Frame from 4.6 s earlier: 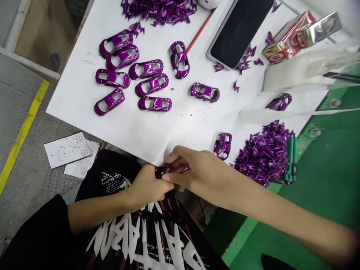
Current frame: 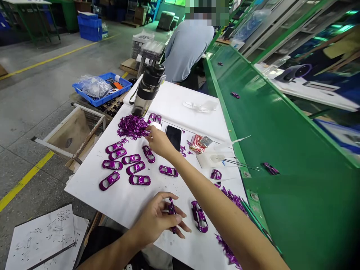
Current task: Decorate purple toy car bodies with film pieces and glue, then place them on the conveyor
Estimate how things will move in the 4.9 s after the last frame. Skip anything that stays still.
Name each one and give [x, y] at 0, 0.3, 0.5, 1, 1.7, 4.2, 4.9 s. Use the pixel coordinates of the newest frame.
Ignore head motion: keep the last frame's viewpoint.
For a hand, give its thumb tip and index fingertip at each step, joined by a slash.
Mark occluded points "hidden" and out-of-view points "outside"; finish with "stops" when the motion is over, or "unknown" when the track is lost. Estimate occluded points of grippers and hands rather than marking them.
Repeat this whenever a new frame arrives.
purple toy car body: [172, 214] [170, 211] [174, 217] [178, 218] [180, 216] [183, 239] [189, 225]
small purple film piece: [148, 129] [182, 193] [191, 217] [204, 222] [186, 214] hidden hidden
left hand: [186, 218]/[176, 200] [182, 215]/[173, 195] [187, 222]/[178, 200] [189, 227]/[181, 203] [184, 224]/[185, 208] [187, 237]/[195, 228] [189, 228]/[190, 211]
right hand: [148, 138]/[146, 136] [182, 190]/[185, 194] [195, 219]/[196, 227] [202, 227]/[202, 213] [188, 224]/[184, 208] [318, 182]/[312, 177] [211, 246]/[204, 225]

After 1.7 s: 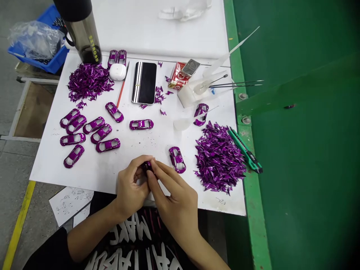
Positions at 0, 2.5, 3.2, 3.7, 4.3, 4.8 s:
purple toy car body: [147, 167] [154, 185] [149, 176] [331, 181] outside outside
purple toy car body: [290, 106] [290, 106] [290, 106] [290, 106] outside [136, 168]
left hand: [152, 173]/[152, 158] [157, 183]/[161, 174] [148, 179]/[149, 162] [167, 178]/[173, 165] [162, 174]/[169, 169] [145, 158]/[140, 146]
right hand: [153, 173]/[146, 161] [354, 47]/[342, 45] [164, 193]/[164, 171] [329, 176]/[331, 183] [336, 151]/[352, 155] [188, 131]/[196, 133]

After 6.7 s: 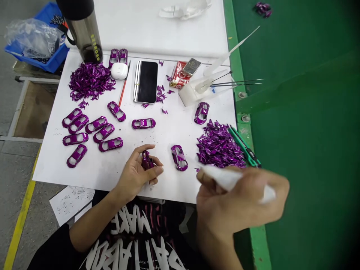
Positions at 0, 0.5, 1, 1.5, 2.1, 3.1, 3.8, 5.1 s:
purple toy car body: [147, 162] [150, 166] [153, 169] [155, 171] [148, 176] [145, 196] [140, 202] [154, 164]
white glue bottle with needle tip: [236, 182] [186, 131] stops
small purple film piece: hidden [206, 148] [207, 170] [161, 166] hidden hidden hidden hidden
left hand: [163, 168]/[154, 147] [158, 163]/[153, 153] [163, 169]/[157, 155] [157, 162]/[161, 157] [148, 167]/[153, 162] [152, 216]/[146, 203] [138, 208]/[143, 187] [158, 168]/[161, 153]
right hand: [243, 164]/[230, 174] [203, 150]/[201, 146] [210, 170]/[205, 169] [168, 172]/[160, 165] [146, 176]/[143, 165] [147, 198]/[144, 187] [133, 198]/[133, 193] [185, 137]/[190, 128]

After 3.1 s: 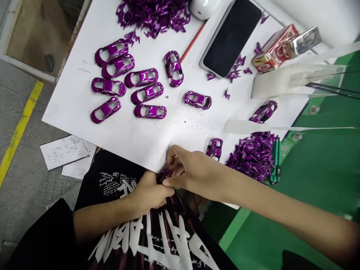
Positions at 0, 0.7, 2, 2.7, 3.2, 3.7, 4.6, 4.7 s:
purple toy car body: [165, 175] [177, 185] [219, 154] [205, 147] [203, 145] [202, 145] [196, 148] [194, 147]
left hand: [171, 195]/[168, 183] [176, 192]/[178, 170] [229, 160]/[230, 142] [230, 166]/[212, 130] [227, 161]/[212, 130] [221, 157]/[213, 131] [229, 162]/[206, 137] [228, 161]/[205, 136]
right hand: [166, 178]/[171, 168] [177, 182]/[176, 175] [273, 133]/[281, 124] unknown

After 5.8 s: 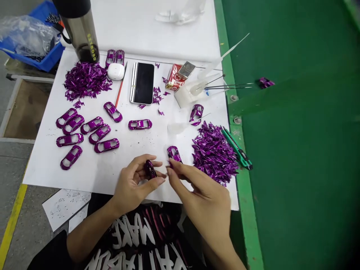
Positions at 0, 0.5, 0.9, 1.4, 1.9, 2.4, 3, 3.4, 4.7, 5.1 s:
purple toy car body: [150, 170] [152, 171] [154, 179] [147, 176] [150, 175] [158, 175] [158, 176] [156, 177] [164, 197] [297, 194]
thin metal applicator stick: hidden hidden hidden [228, 79] [213, 75] [226, 180] [181, 169] [345, 159] hidden hidden
small purple film piece: [169, 165] [155, 168] hidden hidden hidden hidden hidden hidden hidden hidden
left hand: [163, 182]/[158, 159] [156, 176]/[157, 161] [158, 189]/[153, 148] [156, 175]/[153, 161] [148, 174]/[155, 164] [153, 173]/[161, 166] [154, 172]/[159, 164] [155, 171]/[157, 164] [158, 186]/[157, 167] [144, 166]/[147, 158]
right hand: [169, 170]/[164, 163] [159, 176]/[151, 167] [158, 181]/[148, 165] [237, 91]/[231, 93] [226, 62]/[217, 66] [261, 177]/[287, 166] [191, 162]/[187, 159] outside [170, 205]/[167, 195] [294, 199]/[297, 212]

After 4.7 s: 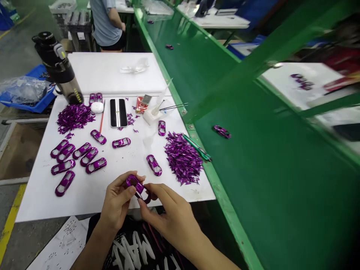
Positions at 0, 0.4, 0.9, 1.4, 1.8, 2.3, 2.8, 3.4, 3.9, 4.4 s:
purple toy car body: [138, 188] [238, 174] [343, 172] [343, 172] hidden hidden hidden hidden hidden hidden
purple toy car body: [222, 132] [222, 132] [230, 136] [136, 188] [131, 181] [130, 178] [131, 176] [130, 176] [131, 180] [134, 183]
white glue bottle with needle tip: [148, 143] [148, 143] [148, 143] [148, 143] [150, 138] [186, 196] [175, 196] [165, 196] [150, 139] [145, 139]
left hand: [136, 185]/[136, 172] [126, 173]/[130, 168] [128, 181]/[129, 178] [136, 177]/[136, 167] [132, 174]/[131, 160] [140, 177]/[131, 158] [140, 177]/[130, 156] [139, 176]/[130, 157] [137, 176]/[132, 164] [142, 181]/[134, 166]
right hand: [146, 197]/[142, 188] [236, 177]/[245, 188] [226, 133]/[231, 134] [135, 195]/[130, 188] [144, 135]/[147, 133] [181, 176]/[189, 196] unknown

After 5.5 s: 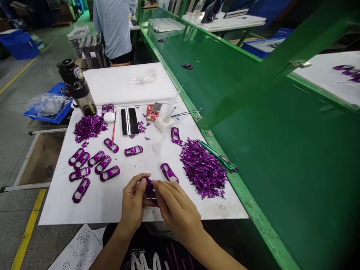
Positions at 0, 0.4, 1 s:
purple toy car body: [149, 189] [149, 192] [130, 240]
left hand: [147, 177]/[150, 176] [145, 178]/[148, 179] [146, 263]/[140, 218]
right hand: [160, 189]/[149, 181] [155, 192]/[142, 183] [128, 242]/[123, 231]

